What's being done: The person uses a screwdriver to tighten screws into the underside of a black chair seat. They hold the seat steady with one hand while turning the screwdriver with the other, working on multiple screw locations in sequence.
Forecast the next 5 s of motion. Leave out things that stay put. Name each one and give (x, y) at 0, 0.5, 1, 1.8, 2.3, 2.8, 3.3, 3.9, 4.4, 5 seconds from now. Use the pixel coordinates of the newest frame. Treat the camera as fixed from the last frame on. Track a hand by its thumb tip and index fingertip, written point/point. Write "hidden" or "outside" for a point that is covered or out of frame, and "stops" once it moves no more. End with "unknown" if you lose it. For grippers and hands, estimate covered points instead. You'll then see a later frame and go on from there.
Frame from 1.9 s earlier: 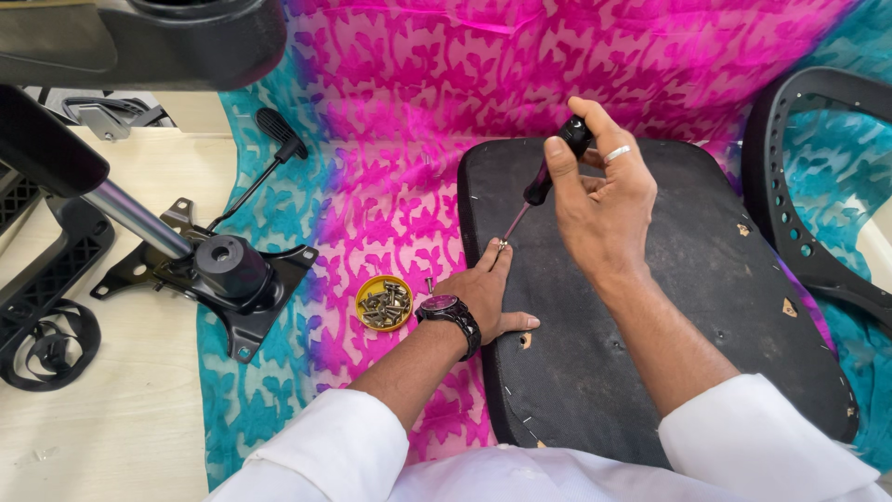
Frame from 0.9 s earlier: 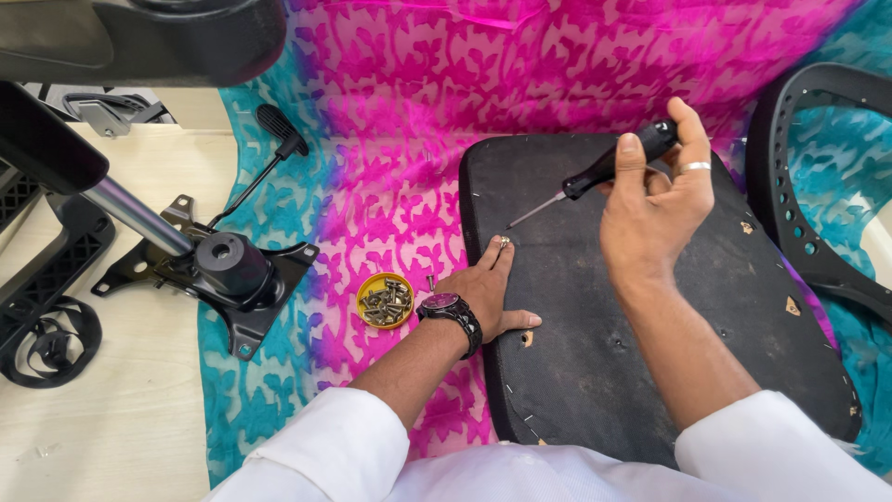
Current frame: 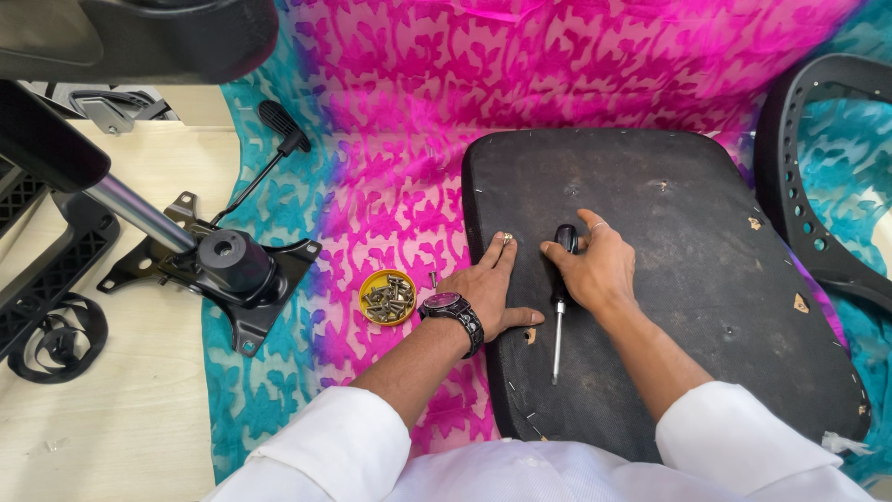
black-handled screwdriver: (562, 290) (576, 287) (579, 285) (578, 227) (580, 167) (562, 170) (538, 169) (545, 167) stops
left hand: (543, 326)/(506, 237) (542, 326)/(508, 237) (508, 259)/(496, 246) (512, 247)/(505, 233) stops
right hand: (547, 248)/(589, 213) (539, 252)/(559, 225) (538, 251)/(561, 224) (566, 199)/(588, 165) (590, 131)/(639, 106) (562, 144)/(610, 111) (527, 153)/(559, 89) (549, 137)/(567, 91) stops

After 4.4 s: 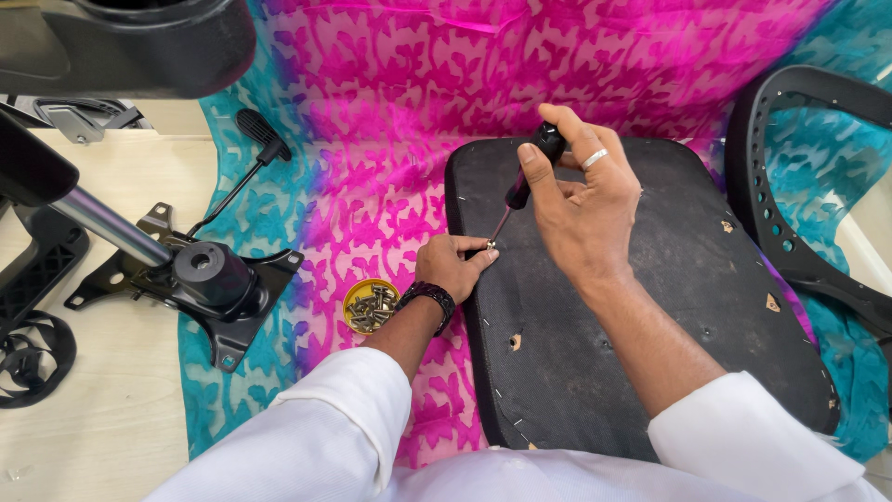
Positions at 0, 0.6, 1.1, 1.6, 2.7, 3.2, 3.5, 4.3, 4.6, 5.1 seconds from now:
right hand: (529, 149)/(544, 105) (532, 143)/(550, 103) (544, 145)/(559, 107) (527, 157)/(559, 106) (541, 170)/(595, 113) (531, 154)/(559, 106) (536, 149)/(560, 97) (523, 142)/(543, 100) (534, 144)/(551, 99) (524, 146)/(551, 97)

